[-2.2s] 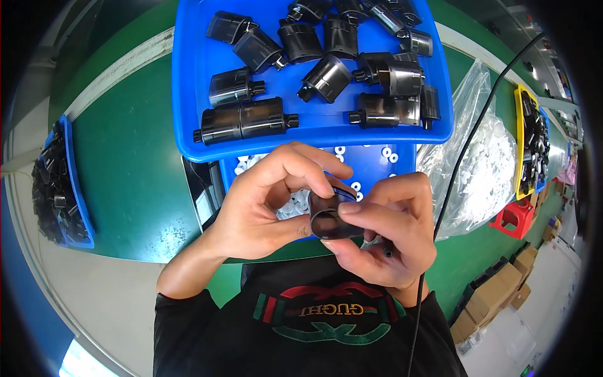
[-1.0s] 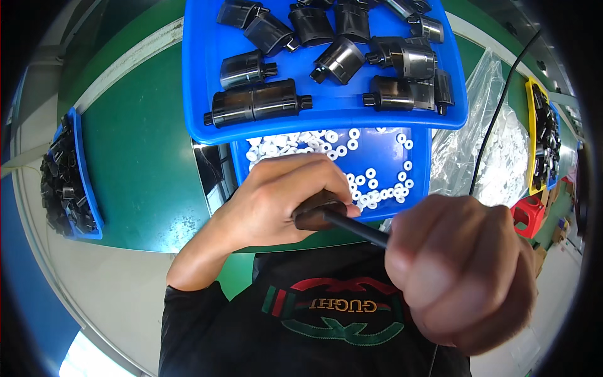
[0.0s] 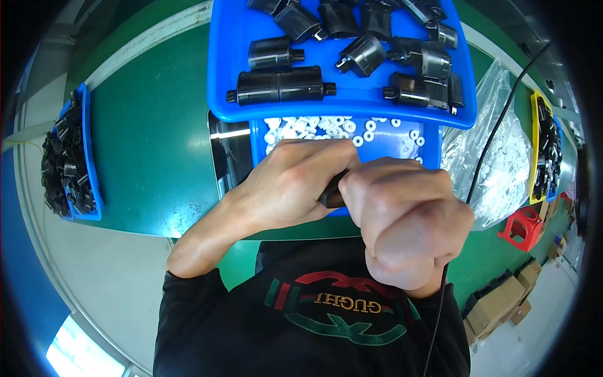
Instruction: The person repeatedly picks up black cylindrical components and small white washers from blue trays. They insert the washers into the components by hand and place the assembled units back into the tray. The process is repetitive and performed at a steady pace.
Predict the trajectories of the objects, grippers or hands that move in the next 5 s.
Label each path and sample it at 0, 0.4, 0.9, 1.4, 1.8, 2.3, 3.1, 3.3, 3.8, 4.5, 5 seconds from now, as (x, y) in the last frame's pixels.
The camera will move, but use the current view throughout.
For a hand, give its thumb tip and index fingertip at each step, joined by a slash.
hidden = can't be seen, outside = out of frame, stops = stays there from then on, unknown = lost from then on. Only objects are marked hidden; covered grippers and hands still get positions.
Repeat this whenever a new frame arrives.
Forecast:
black plastic component: (334, 191) (338, 197) (321, 195) (360, 93) outside outside stops
black plastic component: (268, 0) (268, 0) (268, 0) (268, 0) (268, 0) (284, 32) (328, 144) (346, 170) (352, 199) (380, 194) (381, 194)
thin black rod tool: hidden hidden hidden (455, 167) (434, 163) (431, 164) (471, 181) (447, 242) (398, 267) (428, 243) (420, 235)
small white washer: hidden hidden hidden hidden hidden hidden (397, 176) (413, 215) hidden hidden hidden
left hand: (342, 191)/(344, 172) (358, 198)/(355, 179) (347, 192)/(334, 174) (298, 139)/(306, 72) outside outside (320, 172)/(305, 95) (350, 210)/(336, 144) (356, 224)/(341, 185) (294, 194)/(283, 141) (293, 167)/(308, 165)
right hand: (352, 251)/(393, 254) (386, 288)/(435, 294) (341, 243)/(384, 258) (397, 173)/(394, 160) (373, 151)/(376, 127) (371, 158)/(370, 140) (397, 182)/(411, 173) (407, 216)/(427, 205) (356, 231)/(370, 200) (377, 220)/(401, 188) (374, 217)/(392, 185)

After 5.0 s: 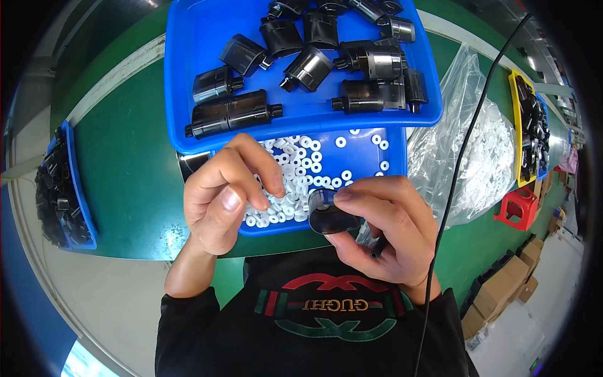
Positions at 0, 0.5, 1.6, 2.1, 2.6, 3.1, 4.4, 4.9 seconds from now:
black plastic component: (332, 212) (330, 221) (289, 216) (293, 221) (279, 213) (268, 224) outside outside
thin black rod tool: (379, 247) (378, 256) (324, 225) (310, 222) hidden hidden (410, 175) (403, 173)
left hand: (236, 200)/(257, 192) (259, 195)/(249, 183) (309, 226)/(313, 196) (323, 246)/(317, 202) (315, 232)/(312, 188) (312, 238)/(303, 204) (250, 18)/outside outside
right hand: (333, 231)/(341, 203) (333, 236)/(339, 211) (377, 306)/(398, 320) (328, 289)/(373, 300) (314, 277)/(363, 280) (302, 287)/(358, 295) (328, 185)/(340, 182) (327, 178)/(334, 178)

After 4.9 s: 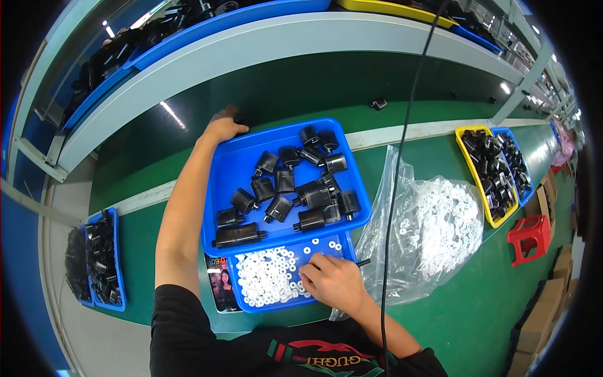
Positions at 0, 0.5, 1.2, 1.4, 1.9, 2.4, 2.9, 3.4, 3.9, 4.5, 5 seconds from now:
black plastic component: (226, 114) (363, 102) stops
black plastic component: (267, 162) (268, 163) (278, 281) (270, 283) (253, 276) (221, 251) (265, 273) (263, 275) (257, 276) (258, 278) (254, 274)
thin black rod tool: (363, 263) (366, 265) (328, 300) (310, 307) (312, 305) (313, 303) (315, 302) (317, 298) (298, 270) (270, 278) hidden
small white washer: hidden (306, 273) (302, 297) (284, 298) hidden hidden hidden hidden hidden hidden hidden
small white washer: hidden hidden hidden hidden hidden (314, 250) (284, 283) hidden hidden hidden hidden
left hand: (242, 123)/(234, 109) (267, 171)/(264, 150) (295, 289)/(289, 267) (294, 289)/(276, 275) (296, 291)/(259, 265) (245, 260)/(229, 241) (292, 290)/(280, 267) (292, 298)/(280, 271) (286, 291)/(285, 277) (294, 289)/(282, 278) (292, 286)/(279, 273)
right hand: (307, 275)/(310, 274) (311, 280)/(310, 276) (288, 307)/(301, 288) (278, 308)/(285, 287) (303, 280)/(303, 265) (318, 257)/(321, 248) (290, 288)/(285, 272) (290, 295)/(284, 266) (309, 304)/(311, 301) (281, 317)/(300, 311) (269, 294)/(298, 296)

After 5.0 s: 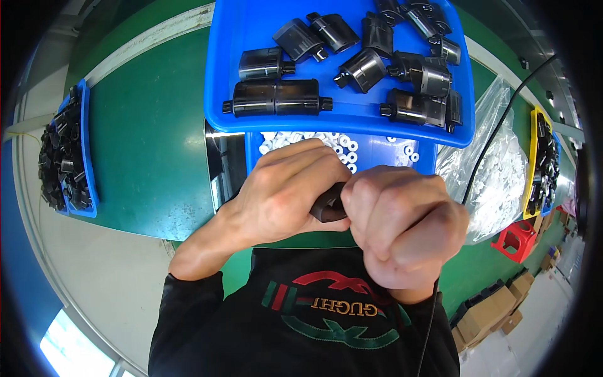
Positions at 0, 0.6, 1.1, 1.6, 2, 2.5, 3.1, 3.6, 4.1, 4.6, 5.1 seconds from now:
black plastic component: (330, 204) (252, 189) (374, 52) outside outside outside stops
black plastic component: (404, 107) (404, 107) (404, 107) (404, 107) (404, 107) (404, 107) (395, 107) (387, 112) (387, 112) (386, 95) (378, 98)
black plastic component: (299, 41) (299, 41) (299, 41) (299, 41) (299, 41) (299, 41) (299, 41) (283, 26) (315, 6) (310, 10) (310, 10)
black plastic component: (334, 33) (334, 33) (334, 33) (334, 33) (334, 33) (334, 33) (334, 33) (334, 33) outside stops
black plastic component: (377, 37) (377, 37) (377, 37) (377, 37) (377, 37) (377, 37) (377, 37) (377, 37) (381, 9) (386, 13) (386, 13)
black plastic component: (363, 70) (363, 70) (363, 70) (363, 70) (363, 70) (360, 47) (360, 42) (360, 38) (385, 41) (409, 41) (409, 41)
black plastic component: (434, 81) (434, 81) (434, 81) (434, 81) (434, 81) (434, 81) (392, 86) (377, 55) stops
black plastic component: (389, 10) (389, 10) (389, 10) (389, 10) (389, 10) outside outside stops
black plastic component: (299, 97) (299, 97) (299, 97) (299, 97) (299, 97) (299, 97) (298, 96) (298, 96) (310, 86) hidden hidden
thin black rod tool: hidden hidden (442, 191) (430, 184) (431, 186) (434, 186) (437, 187) (441, 189) stops
left hand: (351, 205)/(340, 182) (292, 167)/(286, 158) (298, 91)/(273, 30) outside outside (368, 58)/(388, 4) (377, 122)/(411, 70) (270, 93)/(282, 31) (325, 86)/(325, 15) (382, 118)/(391, 90) (362, 115)/(394, 72)
right hand: (351, 249)/(397, 256) (417, 182)/(417, 173) (380, 172)/(389, 141) (374, 165)/(385, 140) (364, 166)/(377, 152) (365, 166)/(377, 152) (368, 166)/(380, 161) (375, 168)/(383, 164) (374, 169)/(383, 164) (374, 170)/(382, 162) (379, 175)/(386, 173)

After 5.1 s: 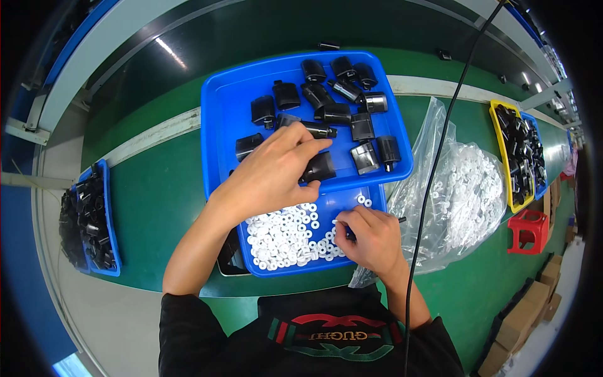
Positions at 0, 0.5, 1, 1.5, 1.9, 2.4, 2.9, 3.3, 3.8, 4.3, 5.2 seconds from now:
black plastic component: (318, 168) (301, 208) (294, 232) (301, 237) (303, 243) (303, 251) (299, 245) (305, 252) (303, 266) (298, 253) (292, 265)
thin black rod tool: (401, 220) (368, 237) (375, 233) (380, 238) (355, 274) (347, 273) (341, 270) (346, 274) (348, 288) (337, 275) (332, 237)
small white washer: (335, 221) (339, 220) (355, 221) (360, 222) (322, 254) hidden hidden hidden hidden hidden hidden
left hand: (312, 182)/(328, 143) (297, 221)/(302, 196) (298, 247)/(289, 223) (303, 250)/(299, 229) (315, 260)/(302, 229) (315, 274)/(299, 237) (310, 278)/(307, 217) (306, 278)/(305, 221) (310, 279)/(311, 224) (309, 275)/(312, 225) (306, 272)/(300, 256)
right hand: (342, 224)/(345, 221) (346, 226)/(347, 219) (359, 228)/(362, 219) (364, 225)/(366, 220) (322, 260)/(319, 240) (313, 270)/(314, 238) (310, 261)/(312, 236) (313, 271)/(313, 240) (308, 278)/(312, 250) (309, 272)/(308, 246) (338, 283)/(340, 269)

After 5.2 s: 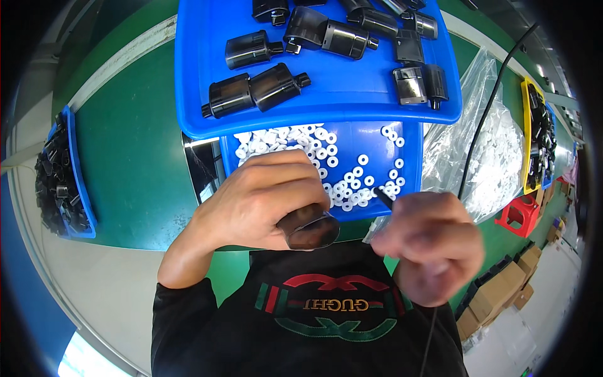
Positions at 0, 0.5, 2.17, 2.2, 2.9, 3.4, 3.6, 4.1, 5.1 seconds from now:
black plastic component: (308, 227) (309, 231) (268, 128) (267, 88) outside outside outside hidden hidden
black plastic component: (270, 8) (270, 8) (270, 8) (270, 8) (270, 8) outside (267, 1) (332, 184) (304, 207)
thin black rod tool: (384, 198) (338, 235) (425, 172) (424, 172) (411, 164) (412, 167) (418, 169) (410, 243) (397, 202)
small white washer: hidden hidden hidden hidden hidden (330, 160) (339, 161) (363, 208) hidden
left hand: (320, 229)/(314, 208) (315, 235)/(312, 205) (268, 156)/(239, 115) (255, 137)/(223, 92) outside (266, 17)/outside (266, 43)/outside (316, 203)/(332, 154) (331, 217)/(319, 182)
right hand: (386, 271)/(398, 254) (369, 329)/(413, 312) (353, 175)/(351, 157) (350, 174)/(348, 154) (339, 176)/(338, 168) (339, 179)/(337, 169) (346, 177)/(346, 169) (363, 217)/(371, 204) (445, 286)/(438, 293)

